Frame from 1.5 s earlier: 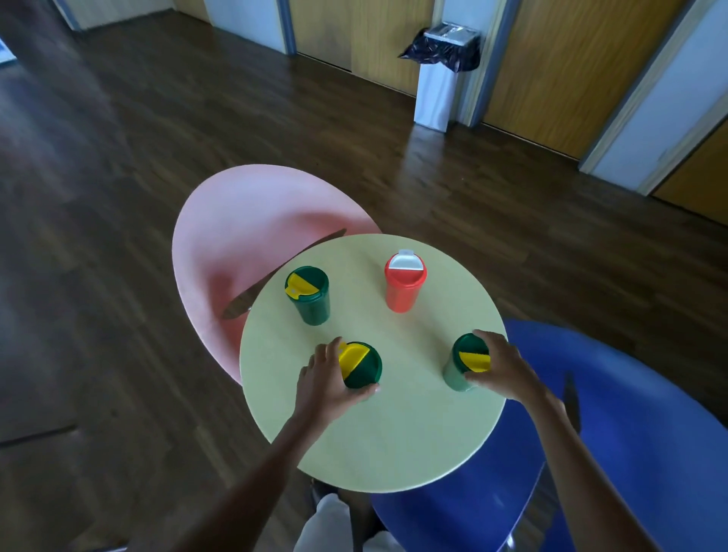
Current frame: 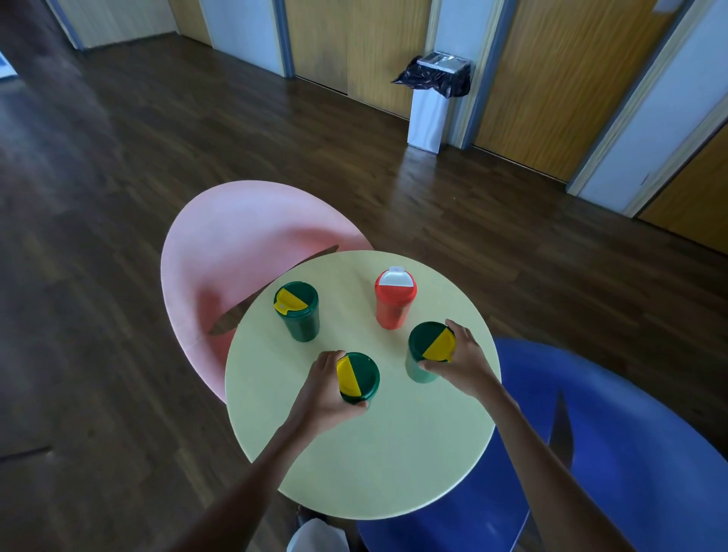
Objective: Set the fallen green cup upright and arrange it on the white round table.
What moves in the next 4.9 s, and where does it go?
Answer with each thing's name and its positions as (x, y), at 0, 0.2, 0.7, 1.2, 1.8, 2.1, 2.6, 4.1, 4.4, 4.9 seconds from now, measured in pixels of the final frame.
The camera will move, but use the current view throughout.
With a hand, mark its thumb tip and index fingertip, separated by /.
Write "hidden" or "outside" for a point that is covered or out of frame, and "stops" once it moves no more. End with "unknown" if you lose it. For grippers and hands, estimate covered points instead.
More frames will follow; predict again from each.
green cup with yellow lid flap: (357, 379) (356, 379) (358, 348) (365, 331) (367, 340) (357, 348) (351, 355) stops
green cup with yellow lid flap: (429, 349) (412, 337) (411, 343) (413, 342) (411, 343) (403, 353) (398, 359) stops
green cup with yellow lid flap: (298, 310) (298, 310) (298, 310) (298, 310) (298, 310) (298, 310) (298, 310) (350, 288) (368, 301) (366, 301)
red cup with white lid flap: (395, 297) (395, 297) (395, 297) (395, 297) (395, 297) (395, 297) (395, 297) (403, 296) (410, 306) (408, 307)
left hand: (367, 403)/(347, 353) (366, 403)/(346, 352) (369, 368)/(347, 325) (378, 348)/(353, 308) (378, 356)/(356, 321) (368, 368)/(350, 328) (363, 377)/(340, 333) (356, 306)/(340, 263) (364, 322)/(370, 274) (373, 319)/(358, 276)
right hand: (421, 363)/(447, 319) (403, 348)/(429, 307) (401, 354)/(428, 314) (401, 354)/(428, 314) (397, 353)/(429, 320) (390, 365)/(420, 326) (382, 374)/(417, 332) (392, 309)/(413, 270) (399, 320)/(422, 278) (397, 319)/(424, 281)

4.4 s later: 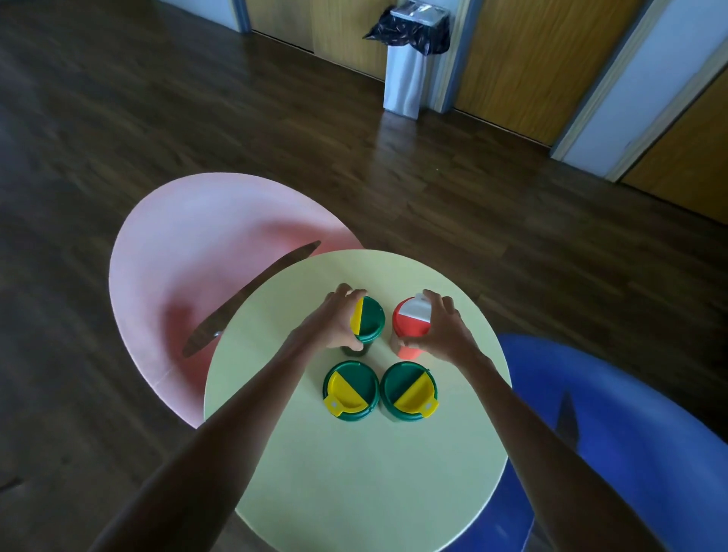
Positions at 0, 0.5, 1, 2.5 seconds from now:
green cup with yellow lid flap: (364, 322) (362, 323) (365, 326) (356, 337)
red cup with white lid flap: (412, 323) (411, 326) (411, 328) (408, 339)
left hand: (362, 350)/(365, 291) (372, 346)/(350, 293) (373, 349)/(357, 294) (348, 362)/(318, 324)
right hand: (402, 344)/(424, 291) (401, 345)/(427, 294) (403, 352)/(414, 303) (412, 374)/(443, 342)

